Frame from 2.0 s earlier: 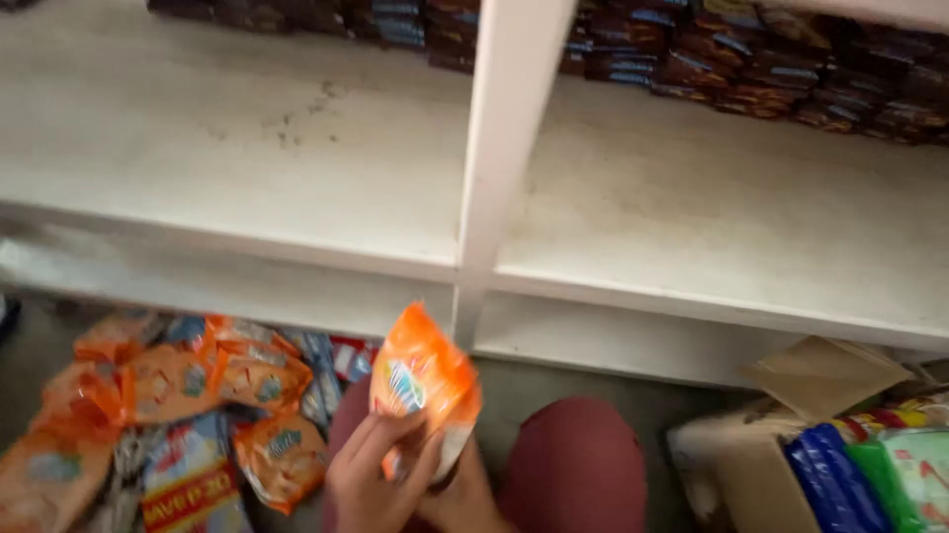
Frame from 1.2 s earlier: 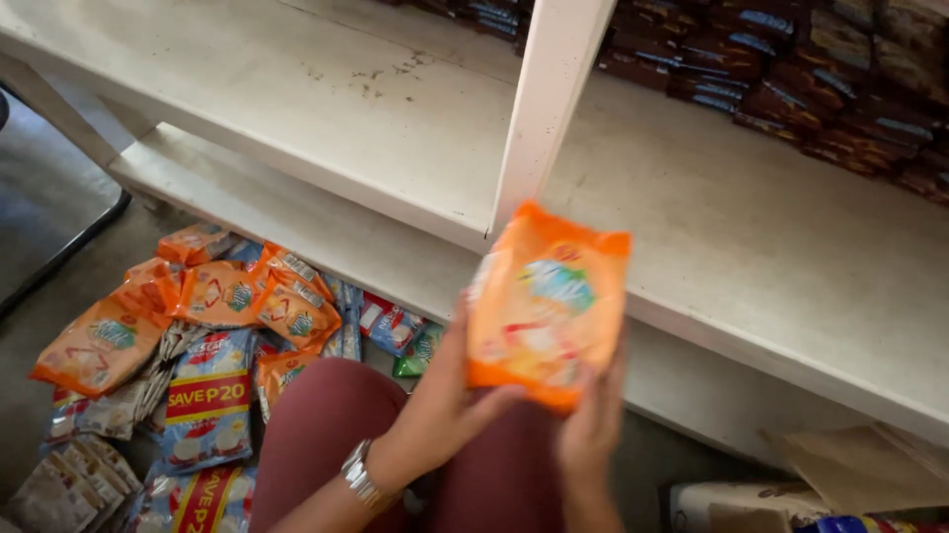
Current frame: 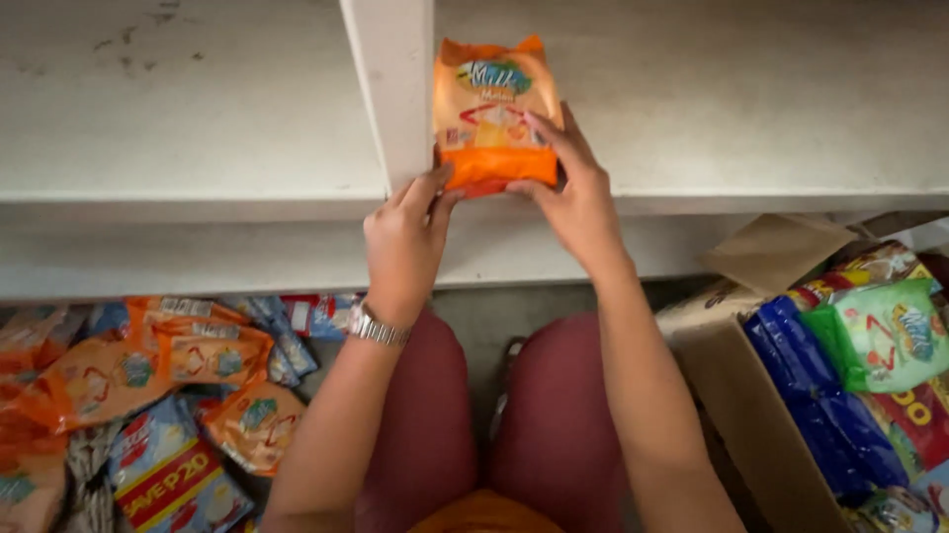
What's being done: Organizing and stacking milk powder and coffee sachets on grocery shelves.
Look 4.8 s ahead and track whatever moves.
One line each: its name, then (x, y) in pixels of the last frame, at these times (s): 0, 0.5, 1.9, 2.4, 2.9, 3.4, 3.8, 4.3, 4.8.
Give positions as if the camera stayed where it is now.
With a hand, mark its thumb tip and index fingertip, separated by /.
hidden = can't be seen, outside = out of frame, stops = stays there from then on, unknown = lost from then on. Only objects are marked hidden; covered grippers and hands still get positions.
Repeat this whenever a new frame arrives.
orange milk powder pouch: (497, 116) (502, 105) hidden (517, 173) stops
orange milk powder pouch: (258, 426) (258, 426) (226, 436) (198, 387) (228, 352) (552, 262) (563, 174) (525, 139) (511, 114)
left hand: (453, 191)/(445, 172) (440, 193)/(430, 173) (255, 451)/(253, 468) (245, 417)/(235, 408) (337, 424)/(306, 378) (495, 356)/(439, 270) (519, 262)/(472, 173) (491, 163)/(461, 120) (472, 164)/(468, 131)
right hand: (508, 188)/(531, 113) (522, 164)/(545, 112) (297, 381)/(293, 392) (270, 385)/(270, 369) (320, 389)/(338, 295) (564, 338)/(605, 280) (605, 204)/(618, 154) (597, 102)/(596, 64) (595, 94)/(603, 42)

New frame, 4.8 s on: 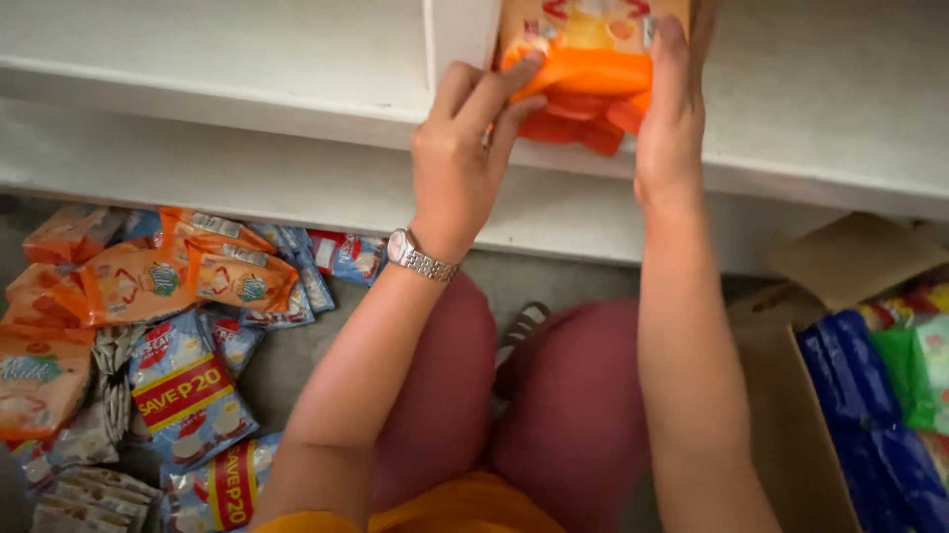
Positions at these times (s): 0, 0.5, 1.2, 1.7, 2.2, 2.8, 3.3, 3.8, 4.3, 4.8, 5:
orange milk powder pouch: (581, 41) (577, 29) hidden hidden hidden (542, 48) stops
orange milk powder pouch: (240, 280) (240, 280) (240, 280) (219, 269) (230, 261) (277, 260) (299, 116) (368, 53) (380, 42) (405, 98) hidden
left hand: (527, 102)/(528, 59) (495, 104)/(496, 64) (189, 253)/(197, 241) (216, 267)/(212, 252) (227, 266)/(232, 261) (170, 274)/(176, 250) (212, 213)/(119, 112) (306, 114)/(241, 44) (312, 109)/(261, 47) (340, 131)/(298, 67) (265, 165)/(243, 124)
right hand: (680, 38)/outside (662, 58)/outside (266, 220)/(255, 218) (280, 293)/(277, 289) (317, 322)/(317, 325) (248, 290)/(271, 262) (262, 208)/(312, 114) (369, 143)/(375, 92) (401, 122)/(398, 89) (399, 150)/(396, 133) (342, 196)/(350, 173)

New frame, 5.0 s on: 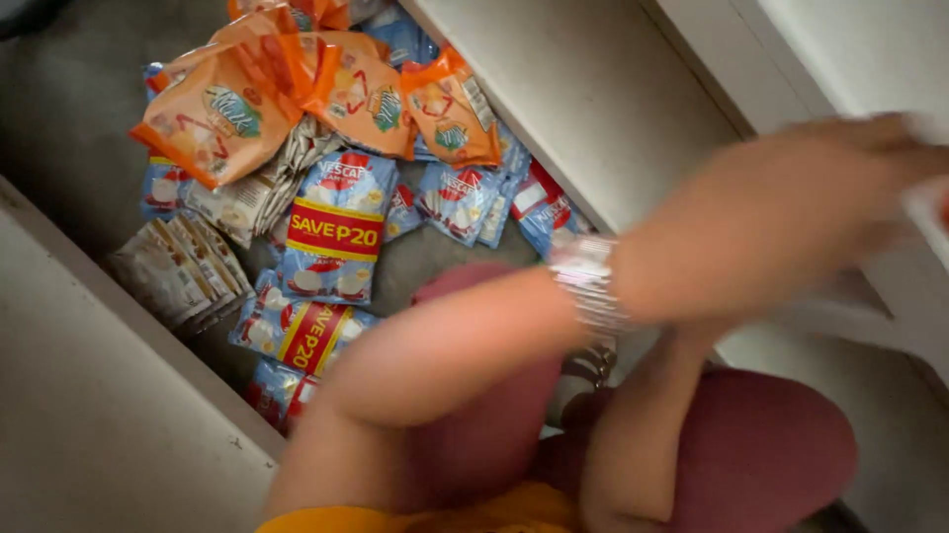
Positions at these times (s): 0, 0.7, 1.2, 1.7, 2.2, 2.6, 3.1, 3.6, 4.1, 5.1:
orange milk powder pouch: (451, 111) (445, 128) (435, 177) (466, 184) (491, 219) (443, 161) (713, 143) outside outside outside
left hand: (862, 235)/(919, 176) (465, 225)/(465, 215) (421, 193)/(426, 185) (440, 191)/(431, 175) (454, 250)/(459, 226) (430, 189)/(405, 159) (656, 341)/(627, 94) outside outside (766, 167)/(809, 113)
right hand: (731, 235)/(757, 214) (452, 166)/(487, 134) (459, 185)/(466, 172) (483, 202)/(497, 185) (509, 211)/(526, 191) (444, 200)/(474, 161) (712, 314)/(932, 213) outside outside (815, 228)/(816, 205)

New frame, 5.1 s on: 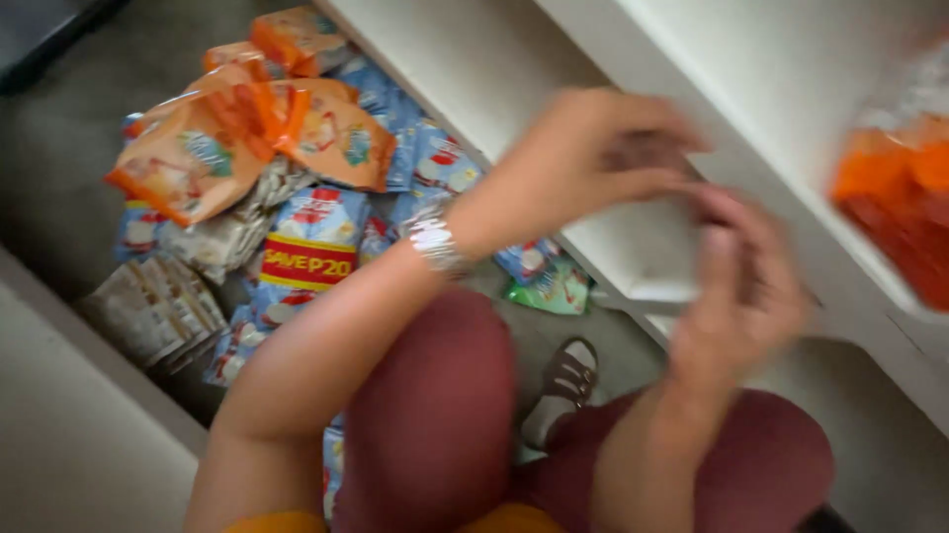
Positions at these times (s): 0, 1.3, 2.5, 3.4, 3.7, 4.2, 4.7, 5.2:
orange milk powder pouch: (335, 136) (351, 142) (478, 115) outside outside outside hidden hidden
orange milk powder pouch: (190, 160) (190, 160) (190, 160) (190, 160) (190, 160) (190, 160) (190, 160) (225, 133)
left hand: (675, 178)/(701, 134) (346, 154)/(301, 136) (491, 255)/(433, 135) outside outside outside (329, 196)/(327, 179) (227, 176)/(216, 177)
right hand: (718, 226)/(718, 207) (411, 248)/(400, 245) (517, 211)/(593, 123) outside outside outside (522, 194)/(516, 181) (443, 232)/(434, 221)

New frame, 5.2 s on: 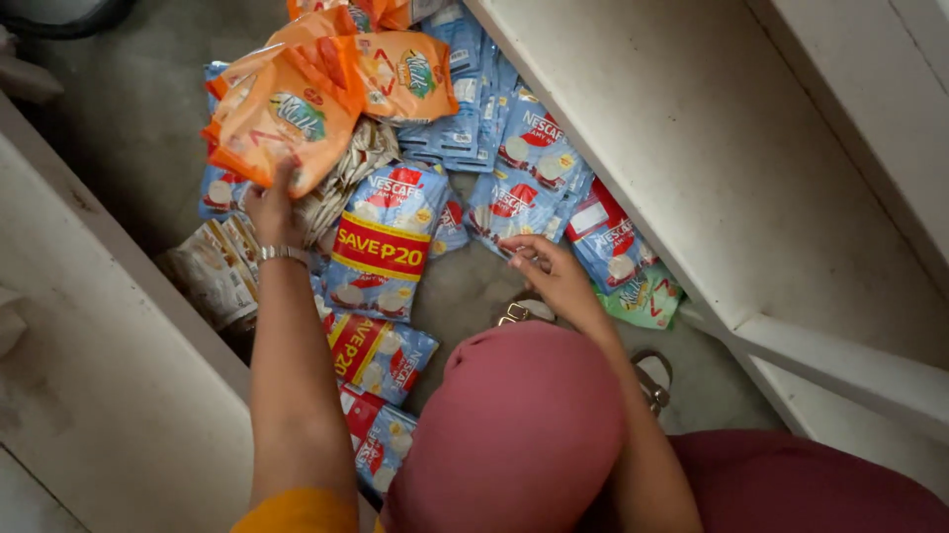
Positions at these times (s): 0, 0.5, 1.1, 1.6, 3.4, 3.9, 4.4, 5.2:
orange milk powder pouch: (285, 121) (455, 174) (593, 205) outside outside hidden hidden hidden
orange milk powder pouch: (403, 76) (403, 76) (403, 76) (403, 76) (403, 76) (403, 76) (368, 112) (448, 176)
left hand: (284, 159)/(272, 156) (449, 238)/(438, 220) (543, 209)/(531, 159) outside/(759, 389) outside (861, 430)/(926, 407) (349, 130)/(331, 115) (427, 201)/(405, 167)
right hand: (514, 262)/(504, 246) (493, 249)/(495, 216) (612, 205)/(633, 155) (789, 481)/(816, 406) outside outside/(892, 495) (488, 262)/(468, 251) (498, 227)/(469, 215)

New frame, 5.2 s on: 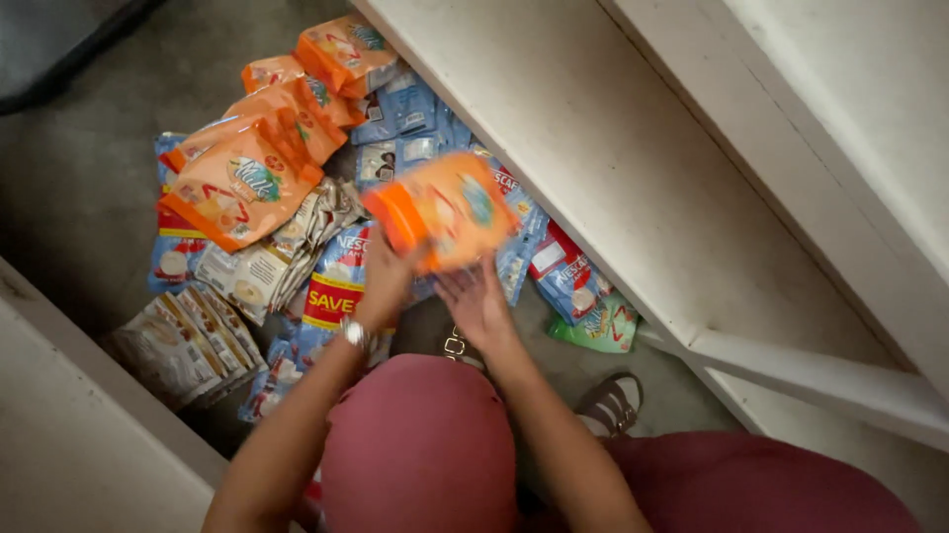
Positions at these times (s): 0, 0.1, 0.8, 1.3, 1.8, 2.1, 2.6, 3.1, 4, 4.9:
orange milk powder pouch: (442, 212) (482, 250) (510, 256) (917, 324) outside outside outside hidden hidden hidden
orange milk powder pouch: (242, 185) (242, 185) (242, 185) (242, 185) (242, 185) (242, 185) (242, 185) (242, 185) (288, 191) (422, 189)
left hand: (427, 235)/(403, 205) (445, 276)/(432, 247) (481, 334)/(466, 243) (766, 500)/(767, 260) outside outside outside (348, 274)/(339, 255) (271, 213)/(209, 191) (382, 240)/(376, 216)
right hand: (492, 257)/(462, 247) (506, 261)/(487, 244) (508, 308)/(547, 257) (795, 479)/outside outside outside outside (531, 283)/(515, 284) (465, 309)/(454, 304) (445, 267)/(440, 232)

